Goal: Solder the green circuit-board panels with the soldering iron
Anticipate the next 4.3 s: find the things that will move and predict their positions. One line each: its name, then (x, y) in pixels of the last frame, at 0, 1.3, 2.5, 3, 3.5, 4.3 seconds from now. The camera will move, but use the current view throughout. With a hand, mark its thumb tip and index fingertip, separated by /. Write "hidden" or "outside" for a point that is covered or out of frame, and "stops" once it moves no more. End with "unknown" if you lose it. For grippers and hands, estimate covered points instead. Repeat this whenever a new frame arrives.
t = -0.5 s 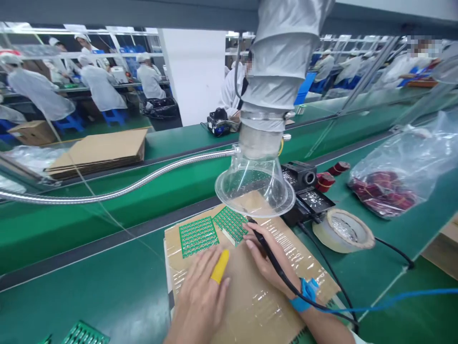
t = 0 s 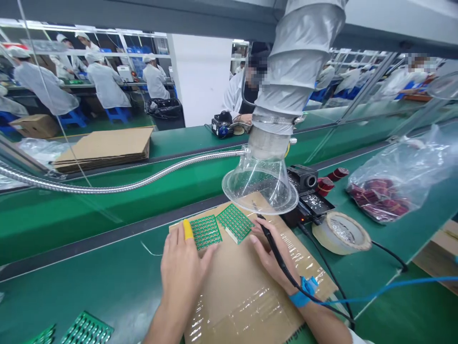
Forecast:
black soldering iron: (270, 241) (291, 240) (297, 233) (292, 237) (288, 238) (282, 232)
green circuit-board panel: (203, 232) (248, 225) hidden hidden (194, 179) (194, 179)
left hand: (209, 243)/(187, 232) (242, 233)/(242, 207) unknown
right hand: (254, 236)/(255, 219) (280, 224)/(276, 213) (283, 221)/(282, 210) (277, 223)/(275, 212) (271, 227)/(272, 217) (274, 230)/(274, 223)

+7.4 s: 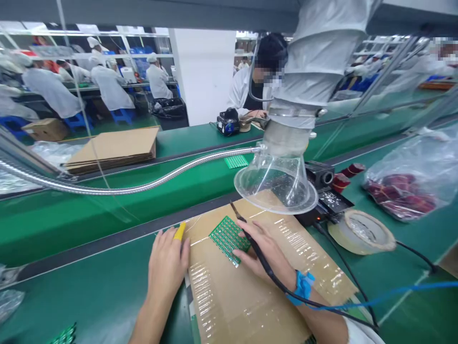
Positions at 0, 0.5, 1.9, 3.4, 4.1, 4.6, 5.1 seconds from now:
black soldering iron: (254, 245) (254, 244) (252, 236) (399, 255) hidden hidden (259, 237)
thin silver solder wire: (114, 196) (133, 222) (146, 230) (195, 242) (190, 252) (187, 250) (148, 232)
left hand: (188, 240)/(184, 230) (186, 247)/(185, 247) (196, 249)/(196, 256) (193, 256)/(187, 259) (194, 250)/(193, 255) (191, 251)/(191, 258) (194, 256)/(195, 257)
right hand: (238, 246)/(236, 220) (236, 246)/(235, 225) (234, 232)/(234, 231) (429, 252)/(420, 273) unknown

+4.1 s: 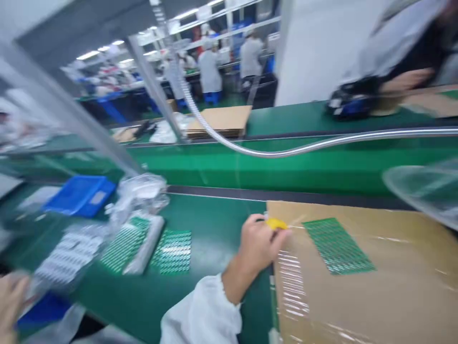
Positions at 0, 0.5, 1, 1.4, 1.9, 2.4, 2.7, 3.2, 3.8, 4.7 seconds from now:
black soldering iron: hidden hidden (399, 260) (383, 257) (384, 260) (387, 259) (384, 260) (395, 253) (382, 254) (379, 251)
thin silver solder wire: (295, 227) (287, 226) (243, 195) (238, 189) (242, 189) (241, 189) (241, 190) (241, 193) (245, 189) (245, 190)
left hand: (285, 228)/(280, 232) (283, 228)/(279, 234) (282, 234)/(282, 235) (280, 236)/(283, 238) (279, 234)/(280, 239) (282, 235)/(280, 239) (282, 234)/(280, 239) (289, 227)/(282, 230) stops

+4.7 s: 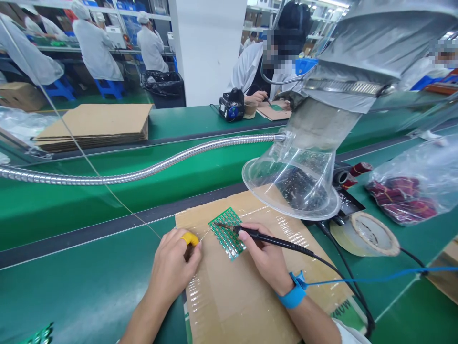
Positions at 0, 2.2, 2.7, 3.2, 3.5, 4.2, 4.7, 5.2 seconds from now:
black soldering iron: (255, 234) hidden hidden (268, 238) stops
thin silver solder wire: (141, 220) (205, 238) (203, 237) (200, 236) (146, 219) (150, 221) stops

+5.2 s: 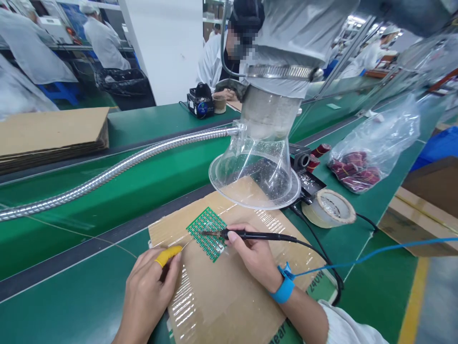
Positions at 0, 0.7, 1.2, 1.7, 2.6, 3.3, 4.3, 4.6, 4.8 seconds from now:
black soldering iron: (243, 235) (239, 235) (238, 238) (235, 240) (252, 236) (240, 245) (313, 228) (394, 228) (388, 226)
thin silver solder wire: (114, 245) (111, 242) (101, 242) (106, 240) (108, 241) (116, 234) (189, 247) stops
left hand: (178, 257)/(177, 254) (179, 255)/(180, 254) (174, 260)/(176, 258) (177, 258)/(180, 257) (182, 262)/(177, 272) (184, 261)/(178, 271) (184, 271)/(185, 260) unknown
right hand: (229, 231)/(226, 229) (226, 233)/(225, 229) (228, 233)/(227, 231) (223, 238)/(223, 234) (241, 231)/(237, 230) (228, 242)/(226, 239) (319, 222)/(301, 218) (394, 220)/(370, 229) (397, 216)/(369, 222)

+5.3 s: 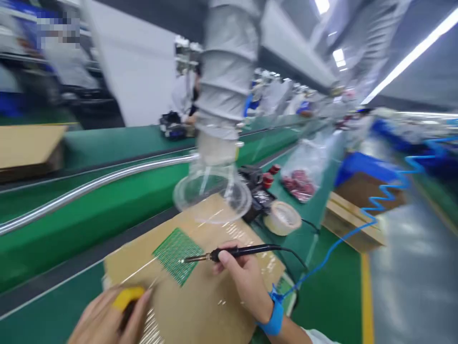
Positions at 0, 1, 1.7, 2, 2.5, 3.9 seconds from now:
black soldering iron: (228, 253) (204, 266) (210, 265) stops
thin silver solder wire: (155, 280) (55, 279) (62, 279) (62, 275) (63, 281) (58, 290)
left hand: (154, 298)/(147, 289) (137, 302)/(133, 311) (145, 300)/(141, 308) (147, 299)/(143, 309) (150, 294)/(145, 303) (151, 296)/(143, 304)
right hand: (219, 252)/(217, 252) (192, 267)/(195, 262) (198, 262)/(200, 261) (198, 264)/(199, 262) (196, 263)/(196, 261) (194, 266)/(194, 264)

